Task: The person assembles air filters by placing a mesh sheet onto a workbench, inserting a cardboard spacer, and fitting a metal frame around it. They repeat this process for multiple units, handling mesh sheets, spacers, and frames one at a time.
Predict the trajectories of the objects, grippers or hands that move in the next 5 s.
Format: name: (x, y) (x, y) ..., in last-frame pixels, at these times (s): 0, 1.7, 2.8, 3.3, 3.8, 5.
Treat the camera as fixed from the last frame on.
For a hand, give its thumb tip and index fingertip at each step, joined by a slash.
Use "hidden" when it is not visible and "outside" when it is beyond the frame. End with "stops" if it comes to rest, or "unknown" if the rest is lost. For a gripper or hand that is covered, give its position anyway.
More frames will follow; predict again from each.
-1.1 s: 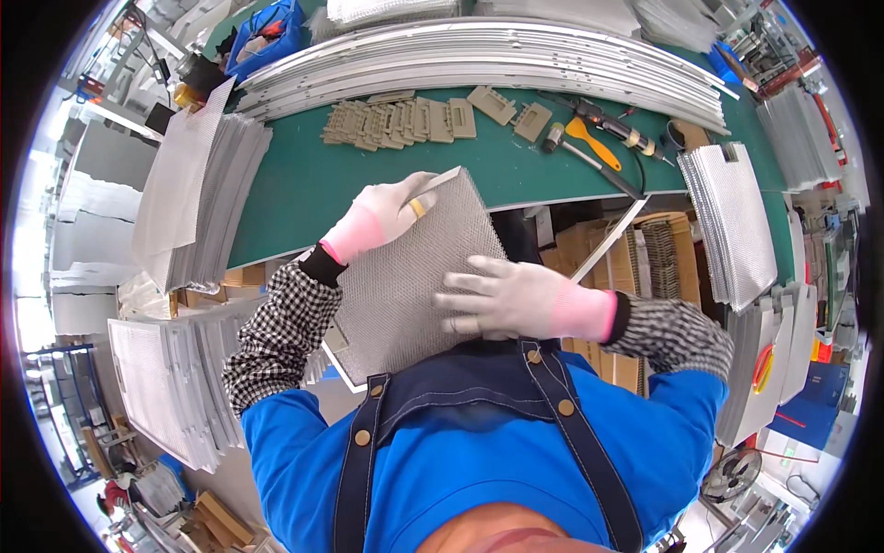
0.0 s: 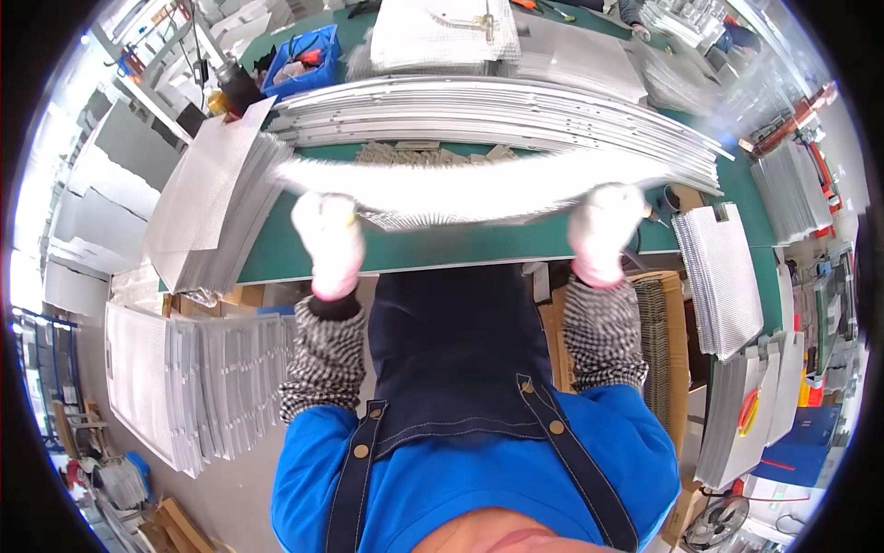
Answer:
silver mesh filter panel with aluminium frame: (463, 194) (460, 273) (477, 274) stops
left hand: (338, 179)/(351, 185) (469, 199)/(466, 178) (444, 211)/(450, 194) (445, 197)/(440, 186) (446, 199)/(441, 186) (407, 215)/(407, 191)
right hand: (589, 170)/(585, 161) (495, 198)/(489, 183) (504, 213)/(502, 201) (506, 191)/(506, 173) (476, 200)/(490, 179) (458, 207)/(461, 194)

